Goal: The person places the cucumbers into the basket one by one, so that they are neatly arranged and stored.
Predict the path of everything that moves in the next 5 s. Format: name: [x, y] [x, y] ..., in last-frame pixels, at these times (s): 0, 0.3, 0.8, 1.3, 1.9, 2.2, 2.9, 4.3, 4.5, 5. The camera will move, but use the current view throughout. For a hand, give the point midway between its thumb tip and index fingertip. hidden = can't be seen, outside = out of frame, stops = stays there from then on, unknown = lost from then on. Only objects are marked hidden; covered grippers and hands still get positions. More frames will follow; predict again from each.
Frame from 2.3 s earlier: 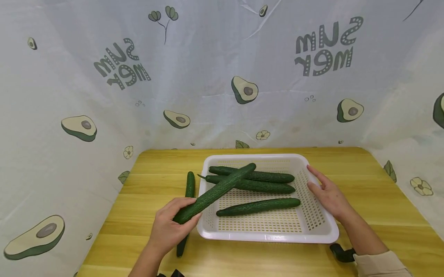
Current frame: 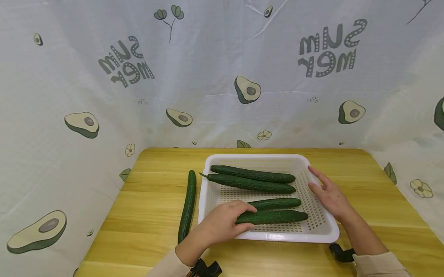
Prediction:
long green cucumber: [188, 209] [188, 209] [188, 209] [188, 209] [188, 209] [188, 209] [186, 211] [178, 168] [192, 166] [228, 176]
left hand: [264, 222] [263, 217] [240, 201] [201, 194] [194, 204] [194, 205] [193, 207] [183, 186] [192, 186] [219, 194]

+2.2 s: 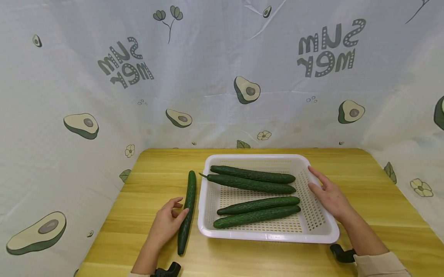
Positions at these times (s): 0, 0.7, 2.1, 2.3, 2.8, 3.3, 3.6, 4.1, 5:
long green cucumber: [188, 211] [186, 211] [177, 168] [190, 166] [227, 176] [250, 183] [263, 194] [267, 219] [263, 225]
left hand: [194, 205] [193, 208] [182, 186] [192, 186] [219, 195] [240, 198] [250, 205] [259, 223] [259, 224]

